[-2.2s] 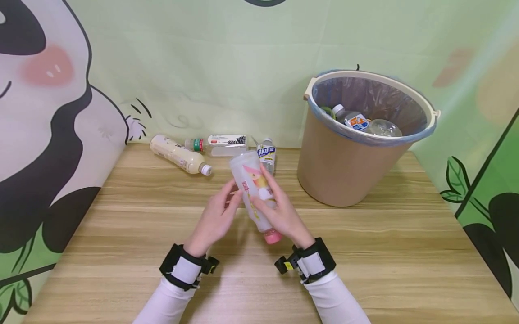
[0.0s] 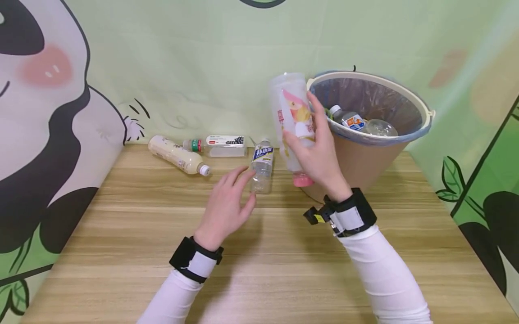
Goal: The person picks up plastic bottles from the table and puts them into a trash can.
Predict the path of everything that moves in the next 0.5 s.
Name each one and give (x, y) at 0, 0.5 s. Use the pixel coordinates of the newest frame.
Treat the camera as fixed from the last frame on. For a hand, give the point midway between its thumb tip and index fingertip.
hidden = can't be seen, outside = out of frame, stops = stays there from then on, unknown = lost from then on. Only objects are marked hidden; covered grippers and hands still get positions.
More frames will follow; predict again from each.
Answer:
frosted bottle with pink cap: (295, 126) (326, 75)
left hand: (253, 180) (276, 171)
right hand: (290, 117) (324, 71)

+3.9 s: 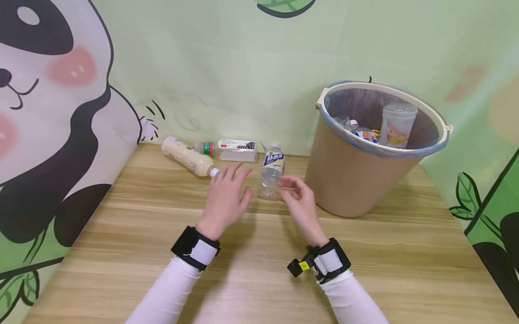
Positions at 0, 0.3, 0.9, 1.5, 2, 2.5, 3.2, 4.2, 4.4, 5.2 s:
clear bottle with blue and yellow label: (272, 171) (272, 171) (272, 171) (272, 171) (275, 162) (267, 173) (264, 182) (290, 177) (290, 178) (293, 184)
left hand: (247, 176) (238, 171) (239, 163) (277, 168) (276, 171) (264, 182) (261, 188) (273, 184) (275, 185) (271, 185)
right hand: (274, 183) (274, 182) (277, 181) (290, 183) (295, 186) (295, 187) (296, 188) (298, 179) (299, 178) (292, 180)

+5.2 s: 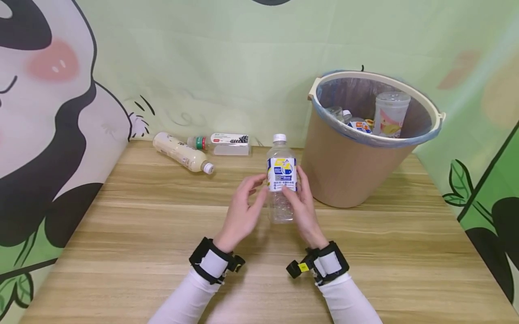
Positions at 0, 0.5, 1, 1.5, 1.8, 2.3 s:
clear bottle with blue and yellow label: (281, 179) (281, 179) (280, 168) (291, 122) (311, 78) (376, 66)
left hand: (265, 180) (257, 175) (253, 167) (257, 158) (268, 153) (272, 155)
right hand: (286, 174) (283, 174) (282, 163) (291, 122) (312, 83) (366, 63)

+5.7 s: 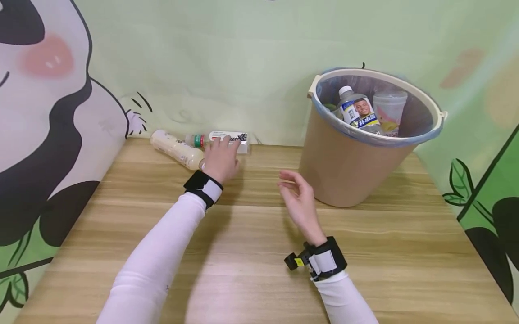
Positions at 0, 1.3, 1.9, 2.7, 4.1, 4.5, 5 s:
square clear bottle with green neck band: (223, 141) (238, 148) (239, 147) (255, 166) (272, 175) (273, 176) (280, 174)
left hand: (237, 152) (252, 161) (247, 150) (262, 165) (258, 166) (264, 167) (263, 172)
right hand: (275, 178) (276, 178) (278, 177) (281, 176) (283, 168) (277, 168) (279, 170)

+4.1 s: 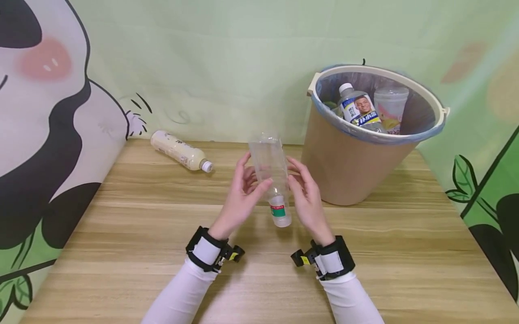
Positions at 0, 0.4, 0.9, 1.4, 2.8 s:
square clear bottle with green neck band: (272, 176) (273, 176) (280, 174) (285, 166) (395, 85)
left hand: (259, 165) (264, 167) (263, 172) (259, 164) (268, 156)
right hand: (284, 167) (277, 168) (279, 170) (283, 163) (399, 56)

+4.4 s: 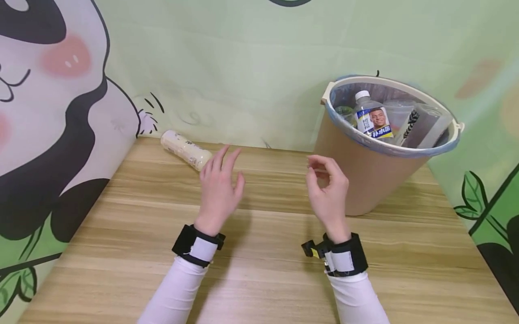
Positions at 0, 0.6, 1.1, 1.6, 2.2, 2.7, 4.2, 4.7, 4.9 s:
cream milk tea bottle: (188, 151) (188, 151) (190, 151) (190, 151) (217, 168) (233, 178) (254, 173) (265, 181) (267, 181)
left hand: (240, 161) (224, 161) (206, 145) (207, 151) (226, 173) (237, 179) (253, 168) (259, 173) (260, 173)
right hand: (303, 163) (286, 177) (282, 178) (282, 178) (282, 179) (284, 178) (284, 179) (279, 179) (277, 178)

